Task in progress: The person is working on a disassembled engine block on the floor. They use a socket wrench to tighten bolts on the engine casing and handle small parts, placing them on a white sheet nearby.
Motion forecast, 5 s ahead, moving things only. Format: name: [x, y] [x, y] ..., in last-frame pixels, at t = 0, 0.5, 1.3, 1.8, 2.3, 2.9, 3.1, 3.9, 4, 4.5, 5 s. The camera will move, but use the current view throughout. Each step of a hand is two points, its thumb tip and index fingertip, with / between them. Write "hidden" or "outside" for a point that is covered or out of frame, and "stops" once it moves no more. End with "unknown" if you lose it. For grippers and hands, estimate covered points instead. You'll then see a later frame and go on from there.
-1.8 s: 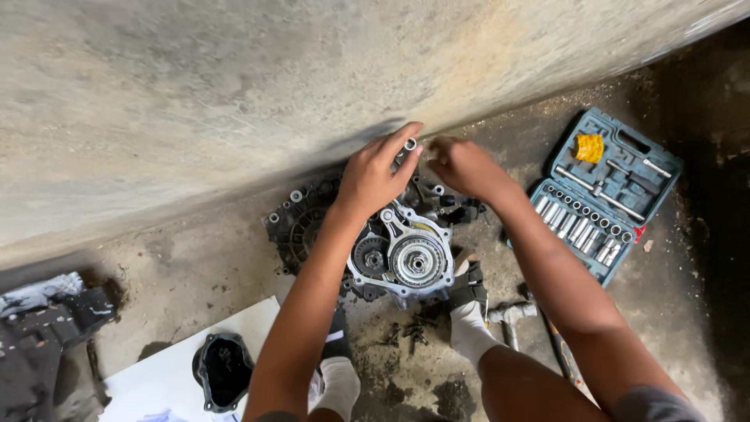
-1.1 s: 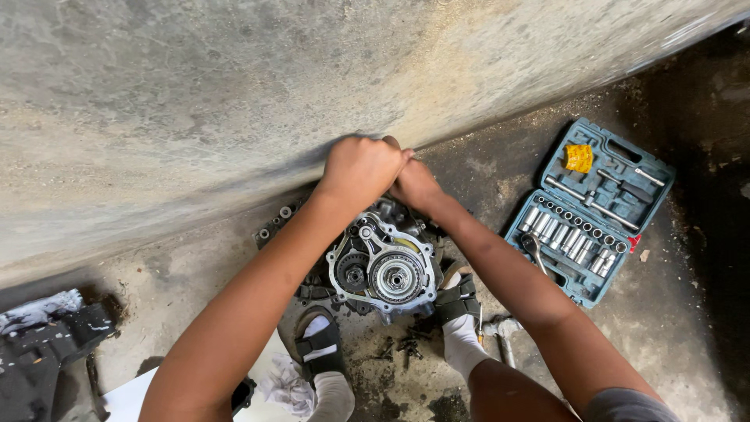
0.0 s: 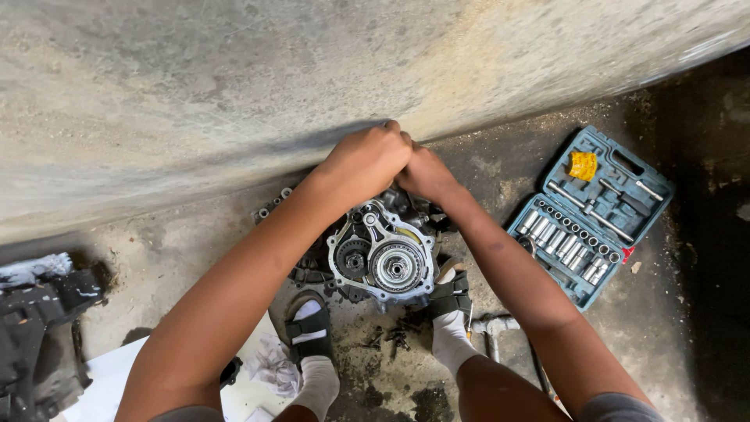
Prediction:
left hand: [379, 163]/[393, 149] [382, 172]/[390, 153] [387, 169]/[396, 153] [403, 164]/[384, 163] [409, 148]/[386, 163] [412, 146]/[390, 155] [410, 151]/[391, 147] [383, 165]/[392, 144] [383, 167]/[395, 152] [395, 151]/[385, 145] [395, 155]/[388, 144]
right hand: [399, 169]/[398, 153] [391, 186]/[389, 166] [391, 177]/[393, 161] [395, 178]/[398, 170] [393, 175]/[400, 160] [398, 175]/[404, 164] [397, 170]/[399, 153] [392, 176]/[392, 162] [391, 175]/[391, 160] [396, 176]/[400, 172] [393, 174]/[402, 154]

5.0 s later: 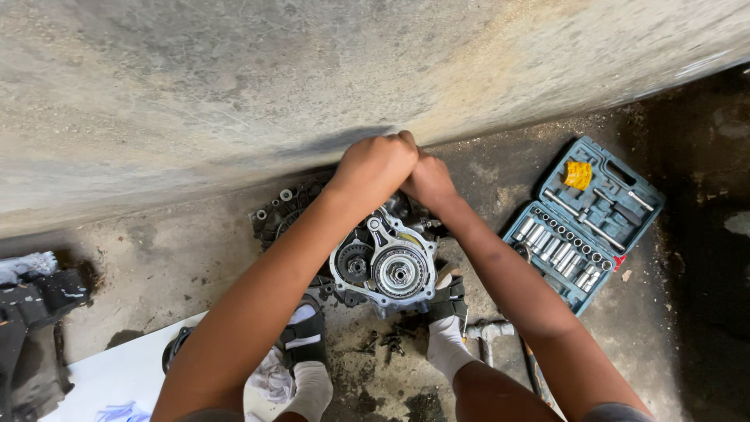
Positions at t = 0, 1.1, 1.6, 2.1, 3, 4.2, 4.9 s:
left hand: [401, 159]/[395, 149] [391, 155]/[389, 139] [418, 156]/[392, 152] [401, 153]/[394, 146] [421, 151]/[397, 154] [397, 170]/[407, 147] [417, 166]/[408, 151]
right hand: [396, 178]/[406, 159] [397, 174]/[396, 162] [394, 180]/[402, 170] [400, 172]/[404, 154] [399, 180]/[405, 181] [395, 178]/[392, 163] [394, 173]/[398, 158]

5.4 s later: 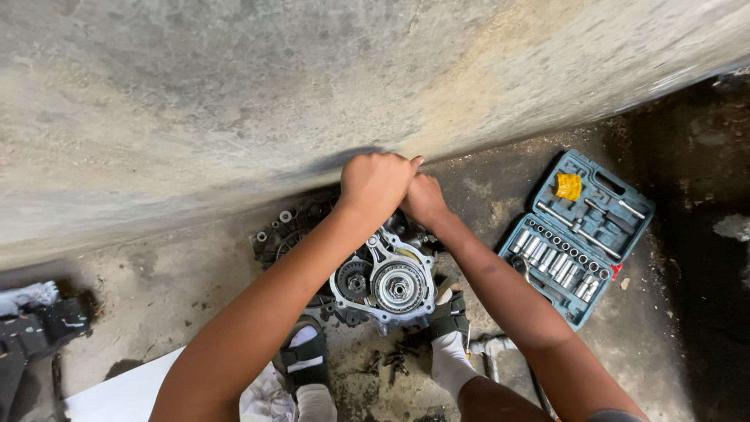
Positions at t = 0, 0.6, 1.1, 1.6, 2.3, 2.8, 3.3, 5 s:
long steel socket extension bar: hidden hidden hidden hidden [430, 202] outside outside hidden
left hand: [415, 170]/[390, 181] [399, 179]/[394, 175] [403, 173]/[388, 163] [387, 174]/[395, 151] [390, 270]/[373, 223] outside outside unknown
right hand: [395, 195]/[403, 188] [397, 195]/[403, 188] [396, 193]/[401, 187] [396, 188]/[396, 174] [378, 289]/[365, 258] [405, 173]/[408, 163] [386, 174]/[386, 168] [389, 390]/[392, 374]

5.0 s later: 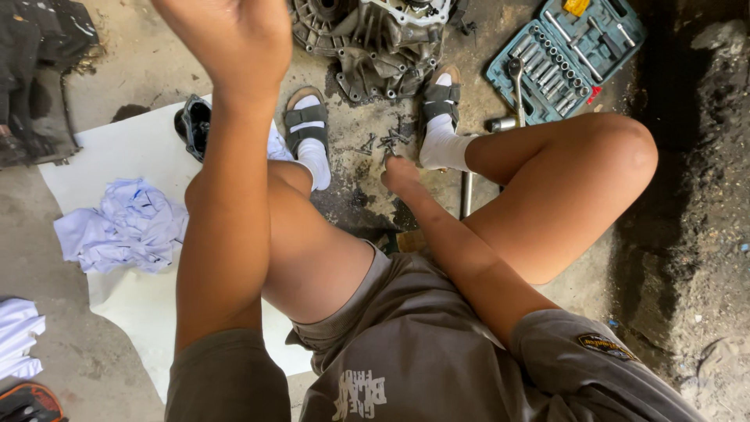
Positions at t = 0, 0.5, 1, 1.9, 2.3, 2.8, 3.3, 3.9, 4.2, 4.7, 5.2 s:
right hand: [383, 171]/[387, 161] outside/[478, 10] unknown

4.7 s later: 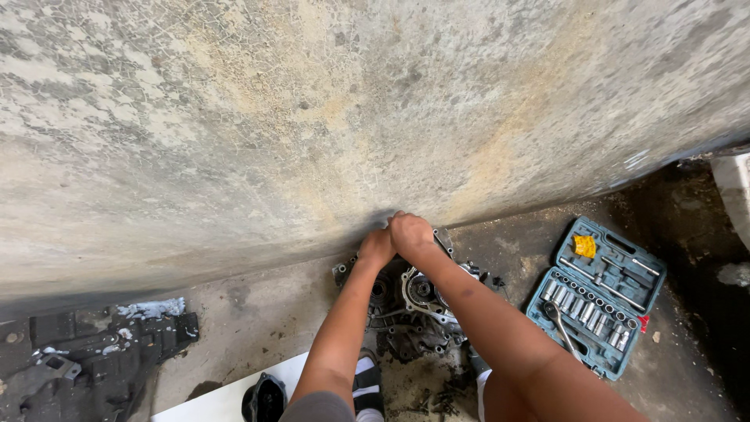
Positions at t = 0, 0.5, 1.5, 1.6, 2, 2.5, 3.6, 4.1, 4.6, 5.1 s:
left hand: [400, 223]/[397, 224] [398, 233]/[397, 230] [399, 240]/[396, 239] [398, 240]/[395, 239] [399, 237]/[395, 236] [403, 235]/[397, 241] [408, 236]/[404, 235] [407, 231]/[400, 238] [404, 235]/[402, 239] [406, 229]/[399, 239]
right hand: [389, 219]/[401, 220] [394, 232]/[395, 218] [394, 229]/[401, 218] [394, 232]/[400, 218] [395, 232]/[395, 220] [390, 225]/[402, 234] [399, 232]/[404, 223] [392, 224]/[405, 222] [399, 225]/[406, 220] [390, 218]/[407, 225]

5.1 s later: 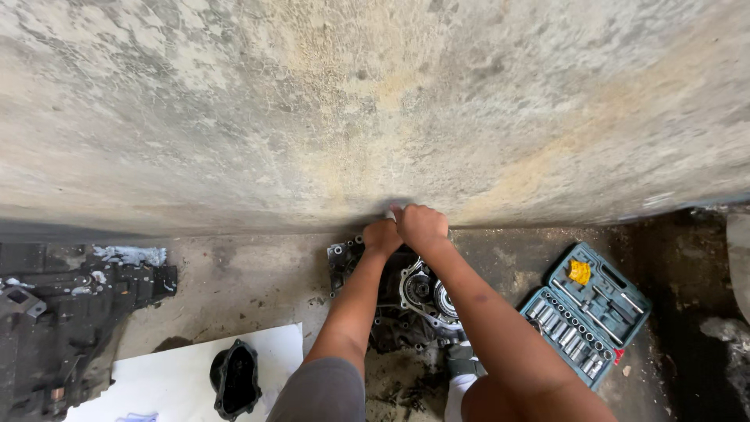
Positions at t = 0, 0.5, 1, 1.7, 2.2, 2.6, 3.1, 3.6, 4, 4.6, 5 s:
right hand: [395, 210]/[410, 220] [398, 227]/[407, 218] [399, 210]/[409, 220] [396, 206]/[411, 223] [403, 223]/[409, 211] [389, 225]/[412, 224] [399, 222]/[407, 215] [398, 208]/[416, 218] [403, 220]/[411, 214] [401, 208]/[410, 226] [402, 217]/[415, 212]

